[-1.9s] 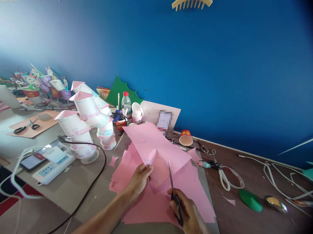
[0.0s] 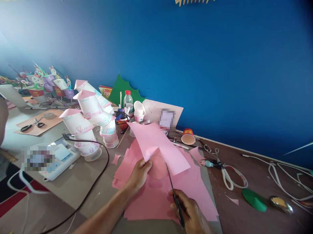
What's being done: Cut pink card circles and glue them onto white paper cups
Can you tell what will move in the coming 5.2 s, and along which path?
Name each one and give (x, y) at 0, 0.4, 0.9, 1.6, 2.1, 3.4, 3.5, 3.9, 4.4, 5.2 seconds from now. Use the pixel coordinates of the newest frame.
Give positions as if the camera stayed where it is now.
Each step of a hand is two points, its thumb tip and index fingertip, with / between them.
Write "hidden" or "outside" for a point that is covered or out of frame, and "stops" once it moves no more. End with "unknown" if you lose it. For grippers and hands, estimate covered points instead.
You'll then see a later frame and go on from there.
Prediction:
pink card sheet with drawn circles: (159, 147) (160, 146) (161, 147) (167, 153) (169, 154) (171, 158) (171, 158) (171, 158) (171, 157) (174, 159)
left hand: (153, 160)/(148, 168) (152, 160)/(147, 167) (155, 162)/(150, 169) (155, 165)/(155, 171) (156, 164)/(158, 166) (151, 164)/(155, 160) (151, 164)/(155, 161) (151, 164)/(155, 161) (151, 163)/(155, 154) (155, 166)/(158, 160)
right hand: (171, 201)/(167, 197) (169, 201)/(167, 197) (172, 199)/(167, 197) (173, 197)/(168, 196) (171, 202)/(167, 198) (169, 206)/(166, 202) (170, 207)/(167, 202) (169, 205)/(166, 202) (177, 200)/(168, 202) (175, 199)/(173, 206)

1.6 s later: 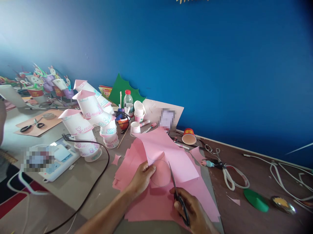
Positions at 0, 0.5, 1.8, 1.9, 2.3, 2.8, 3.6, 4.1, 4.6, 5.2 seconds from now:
pink card sheet with drawn circles: (167, 153) (170, 155) (172, 159) (172, 159) (172, 158) (172, 158) (175, 160) (176, 161) (177, 164) (179, 166)
left hand: (156, 165)/(155, 171) (156, 165)/(158, 166) (151, 164)/(156, 160) (151, 165)/(155, 161) (151, 165)/(155, 161) (151, 163)/(155, 154) (156, 167)/(159, 160) (155, 167)/(158, 158) (154, 168)/(155, 168) (154, 168)/(157, 156)
right hand: (174, 198)/(168, 197) (172, 203)/(168, 198) (170, 207)/(167, 203) (171, 208)/(167, 203) (170, 206)/(167, 203) (179, 201)/(169, 203) (176, 200)/(174, 207) (175, 202)/(174, 210) (174, 204)/(173, 208) (176, 207)/(169, 203)

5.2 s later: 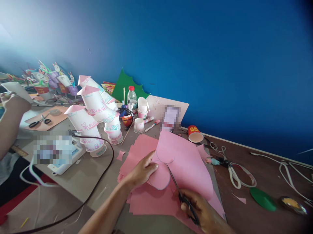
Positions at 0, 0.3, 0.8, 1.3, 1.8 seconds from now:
pink card sheet with drawn circles: (183, 162) (184, 163) (185, 164) (185, 165) (186, 168)
right hand: (181, 203)/(173, 198) (179, 205)/(173, 202) (179, 205)/(173, 200) (179, 206)/(173, 199) (177, 210)/(173, 204)

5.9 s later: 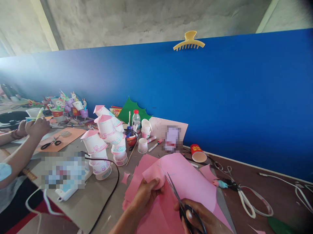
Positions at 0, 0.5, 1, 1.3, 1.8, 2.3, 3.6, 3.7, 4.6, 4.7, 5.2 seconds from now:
black-handled scissors: (182, 207) (180, 202) (174, 192) stops
left hand: (160, 179)/(160, 180) (161, 179)/(159, 181) (162, 182)/(161, 185) (159, 180)/(159, 185) (159, 181)/(158, 186) (159, 182)/(159, 187) (158, 183)/(157, 187) (158, 183)/(157, 187) (157, 184)/(156, 187) (157, 184)/(156, 186) (156, 184)/(153, 184)
right hand: (185, 208)/(175, 210) (182, 204)/(174, 211) (173, 194)/(169, 198) (170, 192)/(166, 194) (170, 193)/(166, 194) (170, 193)/(167, 195) (170, 195)/(168, 197) stops

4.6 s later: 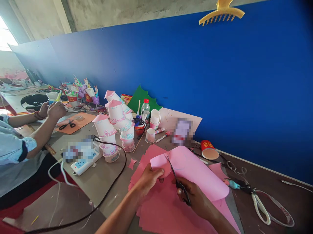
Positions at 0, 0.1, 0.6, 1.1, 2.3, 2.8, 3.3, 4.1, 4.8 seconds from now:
pink card sheet with drawn circles: (196, 171) (196, 171) (196, 172) (197, 172) (193, 192) stops
left hand: (163, 173)/(162, 175) (163, 173)/(162, 175) (163, 173)/(159, 173) (163, 173)/(159, 173) (164, 175)/(161, 177) (164, 176)/(161, 177) (163, 176)/(160, 176) (165, 168)/(160, 174) (161, 161)/(157, 168)
right hand: (175, 187)/(174, 188) (176, 187)/(173, 187) (175, 187)/(174, 188) (175, 187)/(174, 189) (180, 185)/(178, 188) (181, 186)/(179, 188) (179, 187)/(179, 189) (182, 188)/(181, 190) (181, 189)/(179, 190)

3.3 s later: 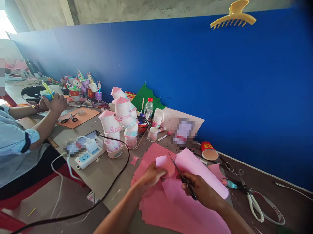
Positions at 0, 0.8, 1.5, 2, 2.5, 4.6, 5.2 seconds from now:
black-handled scissors: (183, 178) (185, 180) (184, 180) (184, 181) (185, 183) (186, 187) (186, 187)
pink card circle: (166, 166) (167, 166) (165, 165) (165, 165) (165, 166) (169, 172) (170, 172)
left hand: (166, 173)/(163, 173) (169, 166)/(163, 171) (165, 159)/(161, 166) (165, 159)/(159, 166) (165, 160)/(160, 167) (171, 166)/(166, 170) (171, 166)/(165, 171)
right hand: (181, 184)/(181, 186) (185, 185)/(183, 187) (183, 186)/(181, 187) (183, 186)/(180, 187) (182, 188)/(183, 191) (183, 191)/(183, 193) (182, 191)/(183, 194)

